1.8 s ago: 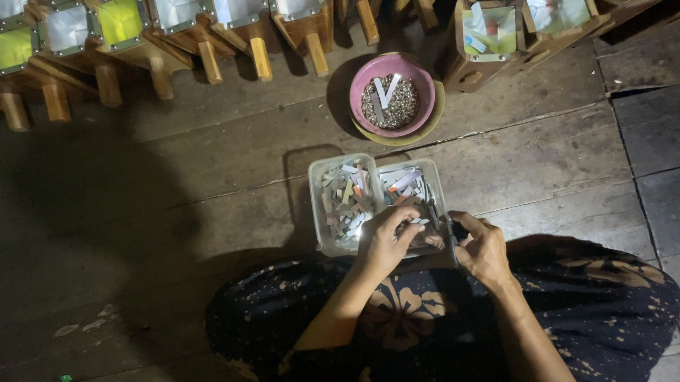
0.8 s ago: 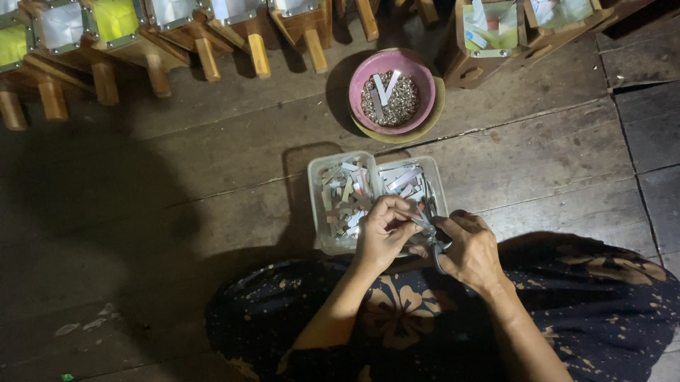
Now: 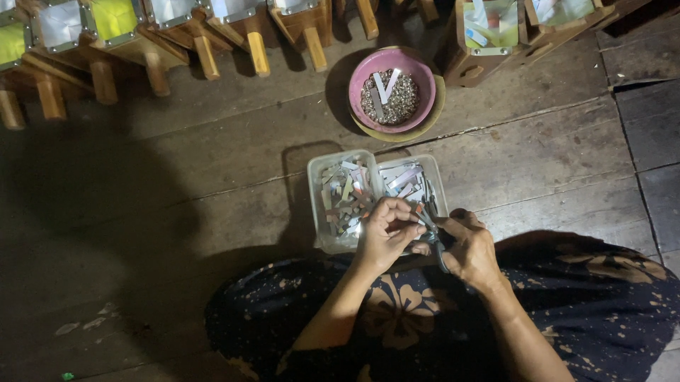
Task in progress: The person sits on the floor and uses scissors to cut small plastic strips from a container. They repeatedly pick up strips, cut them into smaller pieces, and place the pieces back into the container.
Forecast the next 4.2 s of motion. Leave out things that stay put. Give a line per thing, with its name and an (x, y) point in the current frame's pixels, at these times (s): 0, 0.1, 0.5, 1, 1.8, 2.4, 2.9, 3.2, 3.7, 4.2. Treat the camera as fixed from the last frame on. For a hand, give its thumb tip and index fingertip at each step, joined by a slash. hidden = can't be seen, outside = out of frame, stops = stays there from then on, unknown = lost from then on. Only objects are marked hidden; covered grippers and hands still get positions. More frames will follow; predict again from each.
left hand: (424, 228)/(407, 209) (425, 227)/(409, 208) (420, 223)/(407, 208) (422, 225)/(413, 208) (413, 216)/(398, 200) (413, 215)/(409, 205) (418, 224)/(410, 209) stops

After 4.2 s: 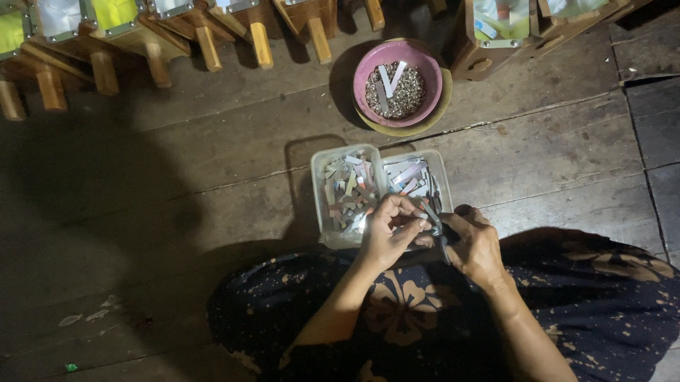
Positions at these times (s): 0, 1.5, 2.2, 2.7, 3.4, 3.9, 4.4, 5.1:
metal scissors with dark handles: (438, 225) (433, 227) (434, 228) (433, 228) (432, 228) (432, 228) (461, 224) (467, 223)
small white plastic strip: (421, 215) (405, 217) (403, 217) (402, 217) (401, 217) (401, 218) (367, 212) hidden
left hand: (425, 223)/(413, 211) (418, 224)/(411, 211) (416, 224)/(408, 213) (415, 224)/(405, 213) (415, 223)/(405, 216) (415, 225)/(405, 214) (386, 210)/(392, 202) (413, 217)/(417, 207)
right hand: (433, 248)/(439, 224) (433, 251)/(431, 223) (436, 247)/(434, 224) (431, 251)/(433, 225) (421, 251)/(434, 224) (430, 251)/(430, 224) (445, 237)/(456, 217) (448, 236)/(458, 214)

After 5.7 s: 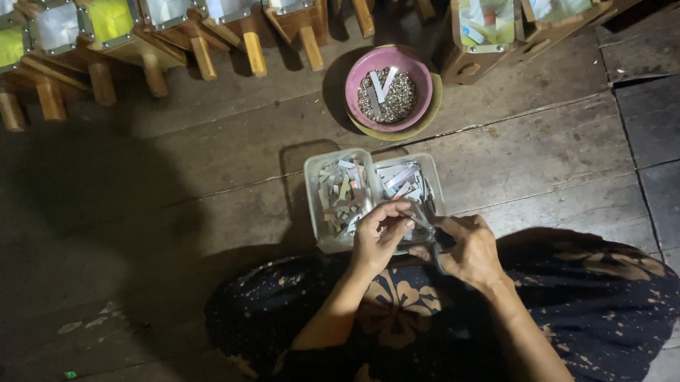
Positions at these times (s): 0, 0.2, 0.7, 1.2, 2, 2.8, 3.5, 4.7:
right hand: (438, 256)/(432, 229) (437, 253)/(432, 227) (437, 252)/(432, 226) (430, 253)/(431, 229) (427, 255)/(436, 231) (438, 250)/(429, 227) (421, 249)/(424, 223) (436, 253)/(429, 228)

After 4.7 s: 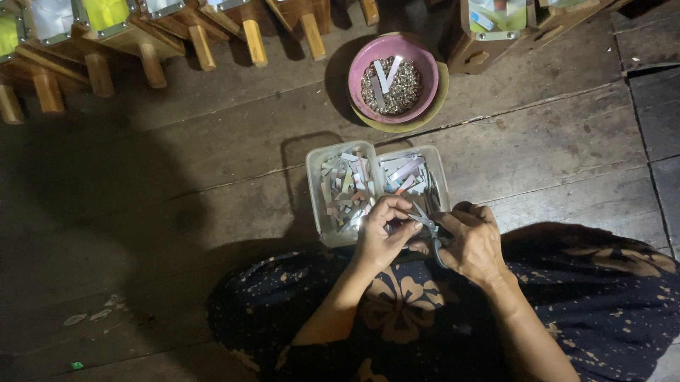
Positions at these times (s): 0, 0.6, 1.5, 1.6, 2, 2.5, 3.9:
metal scissors with dark handles: (430, 225) (438, 223) (430, 226) (430, 226) (430, 228) (438, 222) (459, 223)
left hand: (421, 222)/(411, 206) (419, 220)/(408, 203) (416, 223)/(410, 204) (416, 224)/(410, 203) (415, 225)/(409, 206) (404, 215)/(405, 206) (418, 230)/(413, 232)
right hand: (438, 247)/(431, 222) (436, 246)/(438, 220) (439, 246)/(430, 222) (439, 244)/(426, 220) (441, 247)/(429, 222) (442, 239)/(437, 220) (451, 235)/(456, 208)

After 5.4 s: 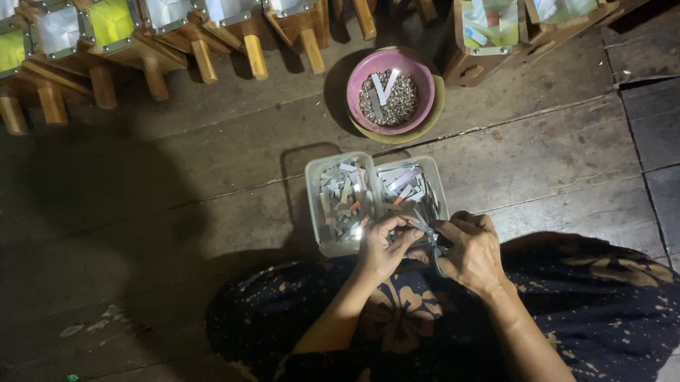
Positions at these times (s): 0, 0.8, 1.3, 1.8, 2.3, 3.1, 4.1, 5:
left hand: (425, 228)/(416, 229) (423, 230)/(419, 222) (420, 227)/(414, 206) (415, 230)/(408, 213) (417, 230)/(408, 215) (415, 222)/(411, 211) (416, 230)/(403, 216) (410, 223)/(399, 201)

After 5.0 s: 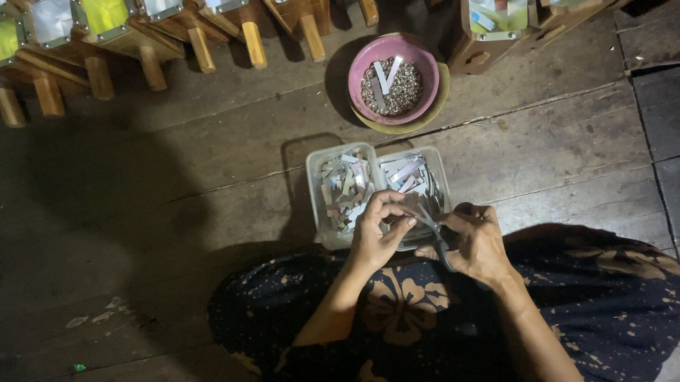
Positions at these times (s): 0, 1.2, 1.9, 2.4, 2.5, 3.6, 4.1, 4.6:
metal scissors with dark handles: (435, 226) (432, 232) (459, 223) (456, 213) (458, 214) (432, 223) (433, 223) (443, 220)
small pale plastic strip: (406, 209) (401, 224) hidden hidden hidden hidden hidden hidden
left hand: (413, 218)/(402, 195) (416, 227)/(409, 211) (382, 199)/(387, 192) (403, 208)/(405, 199) (411, 210)/(412, 206) (423, 225)/(423, 221) (427, 224)/(422, 220) (420, 218)/(418, 211)
right hand: (422, 251)/(434, 224) (434, 252)/(428, 224) (457, 237)/(457, 211) (457, 234)/(459, 208) (457, 234)/(459, 208) (436, 244)/(435, 220) (438, 245)/(434, 220) (426, 247)/(433, 225)

